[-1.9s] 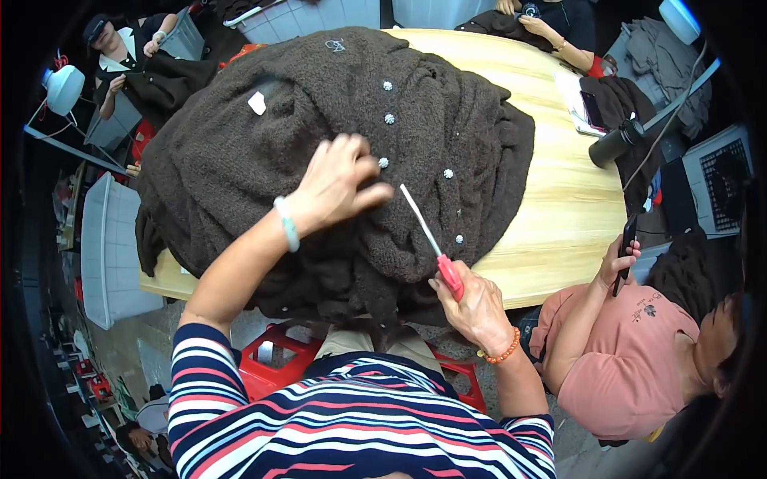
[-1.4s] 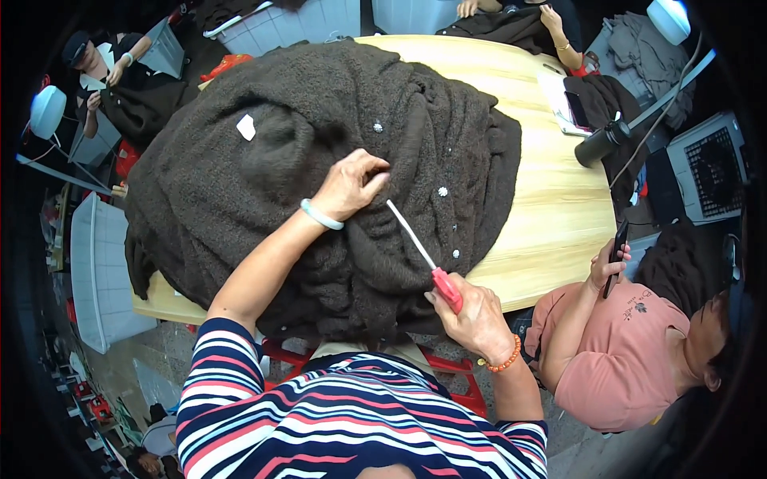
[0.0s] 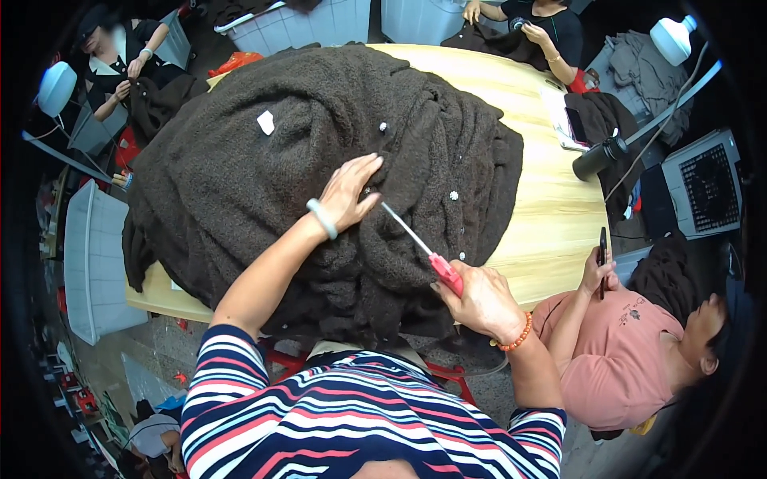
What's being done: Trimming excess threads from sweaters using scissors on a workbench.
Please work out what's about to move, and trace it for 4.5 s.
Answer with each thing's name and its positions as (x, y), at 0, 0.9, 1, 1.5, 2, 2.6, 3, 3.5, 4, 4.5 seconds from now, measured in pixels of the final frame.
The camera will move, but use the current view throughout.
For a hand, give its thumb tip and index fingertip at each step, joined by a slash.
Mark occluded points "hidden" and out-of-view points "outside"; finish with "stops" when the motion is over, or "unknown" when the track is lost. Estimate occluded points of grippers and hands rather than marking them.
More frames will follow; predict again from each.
red-handled scissors: (431, 255) (432, 252) (432, 251) (434, 267) (373, 299) (392, 299) (407, 282) (394, 277) (417, 257) (393, 253)
dark brown buttoned sweater: (294, 150) (257, 181) (241, 186) (256, 171) (258, 181) (258, 187) (259, 171) (259, 163) (271, 151) (271, 153)
left hand: (373, 196)/(381, 159) (160, 221)/(148, 213) (292, 271)/(291, 252) (304, 245)/(305, 231) (301, 249)/(305, 241) (343, 260)/(319, 235) (336, 219)/(338, 221) (325, 224)/(318, 217) (333, 175)/(333, 183) (319, 184)/(330, 183)
right hand: (438, 286)/(450, 282) (435, 282)/(445, 277) (433, 282)/(443, 277) (436, 297)/(443, 290) (393, 320)/(401, 308) (405, 323)/(417, 315) (416, 308)/(427, 303) (406, 303)/(418, 297) (425, 288)/(434, 279) (409, 283)/(419, 277)

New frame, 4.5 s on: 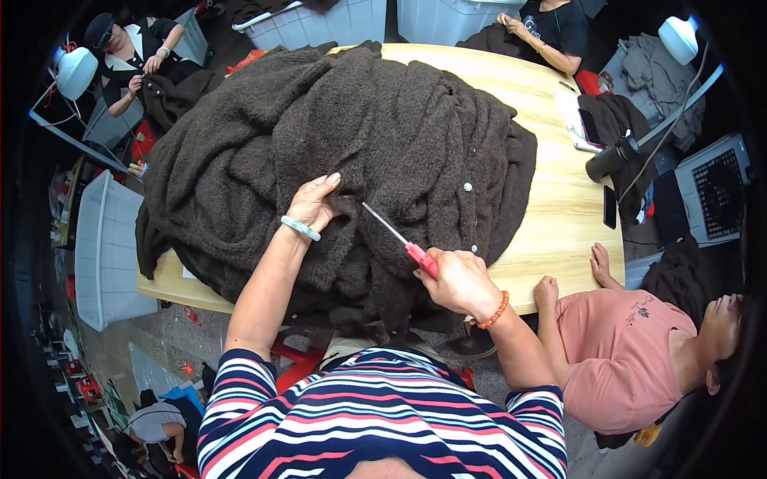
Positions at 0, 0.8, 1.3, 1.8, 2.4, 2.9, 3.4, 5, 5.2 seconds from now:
red-handled scissors: (406, 243) (410, 253) (423, 264) (418, 259) (414, 261) (432, 308) (462, 315) (459, 255) (454, 258)
dark brown buttoned sweater: (288, 144) (279, 149) (250, 180) (243, 194) (254, 154) (512, 52) (565, 268) (576, 259) (576, 259)
dark brown buttoned sweater: hidden hidden hidden hidden hidden (245, 167) (245, 167) (335, 164) (342, 163)
left hand: (334, 175)/(345, 175) (332, 180)/(337, 179) (361, 244)/(348, 220) (267, 230)/(265, 232) (145, 140)/(146, 131) unknown
right hand: (421, 274)/(431, 268) (423, 283)/(434, 274) (434, 293)/(443, 285) (425, 285)/(429, 276) (411, 289)/(413, 271) (431, 328)/(438, 312) (458, 333)/(466, 322) (468, 287)/(475, 285) (466, 289)/(475, 289)

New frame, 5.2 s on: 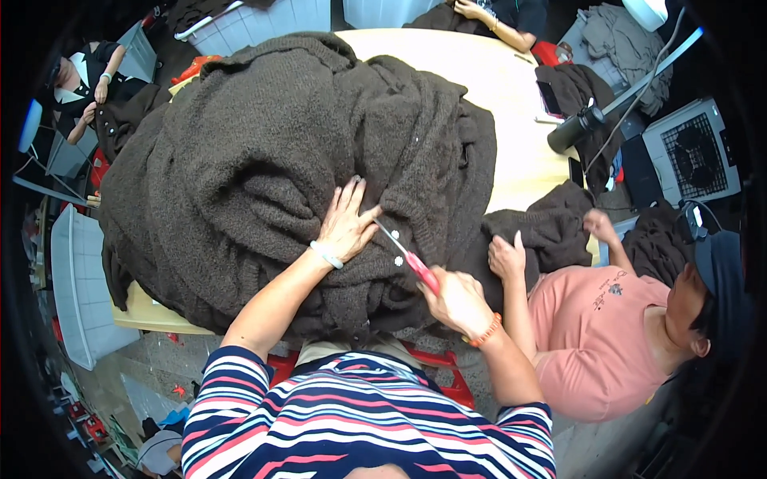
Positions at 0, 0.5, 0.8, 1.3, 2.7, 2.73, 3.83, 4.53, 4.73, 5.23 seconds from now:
red-handled scissors: (406, 254) (427, 316) (431, 313) (422, 286) (412, 304) (419, 300) (396, 270) (412, 285) (398, 308) (430, 278)
dark brown buttoned sweater: (282, 168) (280, 173) (274, 177) (273, 176) (274, 175) (274, 174) (268, 172) (260, 172) (261, 180) (264, 180)
left hand: (374, 229)/(380, 206) (382, 269)/(395, 243) (376, 245)/(375, 235) (367, 221)/(368, 210) (360, 267)/(362, 252) (361, 267)/(361, 251) (337, 188)/(334, 181) (352, 273)/(352, 226) (353, 271)/(356, 240) (307, 228)/(319, 219)
right hand: (423, 285)/(433, 284) (444, 345)/(450, 339) (449, 337)/(450, 328) (439, 320)/(444, 315) (432, 334)/(439, 333) (436, 331)/(443, 329) (417, 301)/(424, 298) (430, 314)/(436, 312) (425, 329)/(430, 326) (441, 305)/(446, 302)

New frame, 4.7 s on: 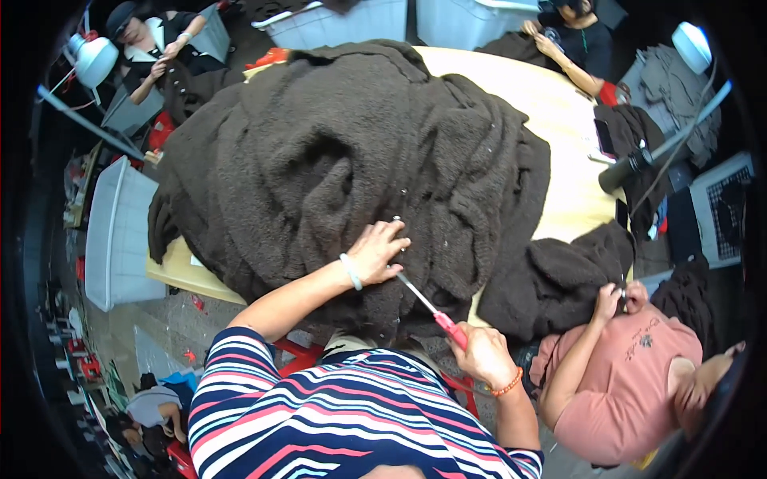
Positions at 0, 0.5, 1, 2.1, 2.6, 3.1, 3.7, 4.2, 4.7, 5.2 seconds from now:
red-handled scissors: (435, 311) (472, 287) (442, 262) (428, 246) (425, 251) (384, 204) (423, 206) (375, 246) (375, 237) (358, 246)
dark brown buttoned sweater: (330, 168) (334, 166) (269, 107) (287, 137) (298, 126) (296, 128) (292, 130) (296, 136) (301, 131) (301, 131)
left hand: (399, 270)/(408, 241) (368, 216)/(380, 210) (123, 210)/(123, 205) (321, 246)/(321, 204) (330, 162)/(334, 155) (296, 179)/(307, 168) (355, 194)/(355, 159) (339, 181)/(339, 179) (336, 190)/(336, 183) (331, 191)/(334, 185)
right hand: (457, 337)/(461, 336) (477, 315)/(482, 314) (442, 292)/(448, 293) (435, 276)/(439, 273) (436, 280)/(441, 277) (405, 235)/(413, 234) (431, 238)/(433, 236) (389, 279)/(398, 275) (388, 276)/(396, 271) (382, 281)/(388, 274)

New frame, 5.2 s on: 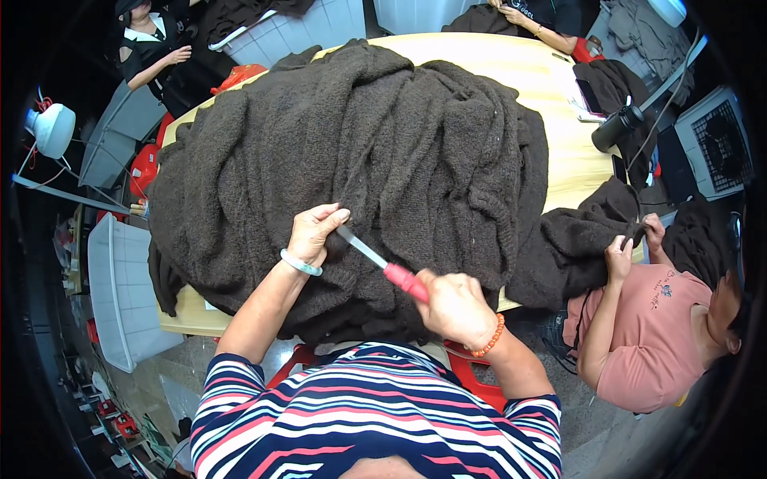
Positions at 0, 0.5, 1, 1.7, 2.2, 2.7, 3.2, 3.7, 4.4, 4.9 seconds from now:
red-handled scissors: (386, 266) (431, 242) (427, 196) (417, 235) (405, 277) (403, 304) (412, 284) (439, 194) (395, 238) (239, 223)
dark brown buttoned sweater: (294, 156) (293, 146) (287, 157) (285, 164) (292, 171) (274, 183) (279, 187) (258, 189) (269, 180) (149, 245)
left hand: (341, 213)/(341, 205) (370, 154)/(363, 143) (371, 157)/(354, 147) (350, 194)/(347, 197) (334, 225)/(337, 221) (333, 247)/(332, 239) (318, 264)/(318, 257) (318, 257)/(314, 255) (210, 269)/(207, 262) (60, 353)/(59, 337)
right hand: (420, 295)/(423, 287) (454, 272)/(456, 265) (448, 229)/(456, 229) (440, 267)/(445, 263) (439, 306)/(439, 294) (438, 320)/(440, 310) (447, 301)/(450, 292) (462, 228)/(463, 220) (422, 271)/(413, 263) (257, 251)/(245, 248)

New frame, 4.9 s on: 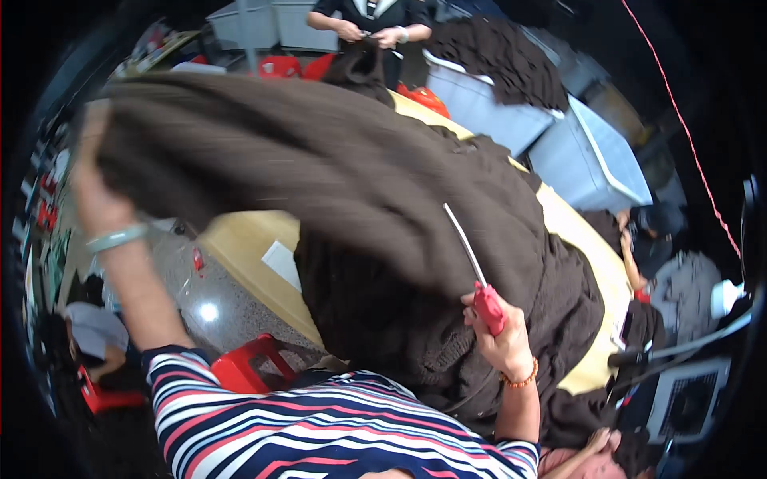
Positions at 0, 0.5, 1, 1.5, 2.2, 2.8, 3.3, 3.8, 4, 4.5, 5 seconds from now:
red-handled scissors: (482, 281) (507, 268) (564, 361) (548, 430) (520, 420) (536, 412) (545, 408) (548, 413) (559, 399) (559, 386) (577, 374)
dark brown buttoned sweater: (288, 156) (184, 164) (311, 170) stops
dark brown buttoned sweater: (395, 305) (395, 305) (395, 305) (525, 315) (505, 304) (511, 310) (516, 313) (525, 314) (526, 313) (527, 310) (533, 315)
left hand: (91, 128)/(108, 110) (198, 38)/(202, 31) (434, 127)/(446, 108) (545, 352)/(565, 349) (506, 373)/(522, 376) (516, 388)/(532, 389) (544, 362)/(542, 360) (560, 345)/(552, 342) (562, 342)/(559, 342) (557, 344)/(557, 343) (573, 319)/(574, 317)
right hand: (477, 312)/(468, 301) (492, 299)/(490, 283) (539, 377)/(539, 371) (532, 442)/(533, 437) (516, 443)/(517, 441) (528, 431)/(529, 432) (539, 426)/(540, 427) (543, 431)/(544, 428) (552, 419)/(553, 418) (555, 407)/(554, 410) (569, 395)/(569, 397)

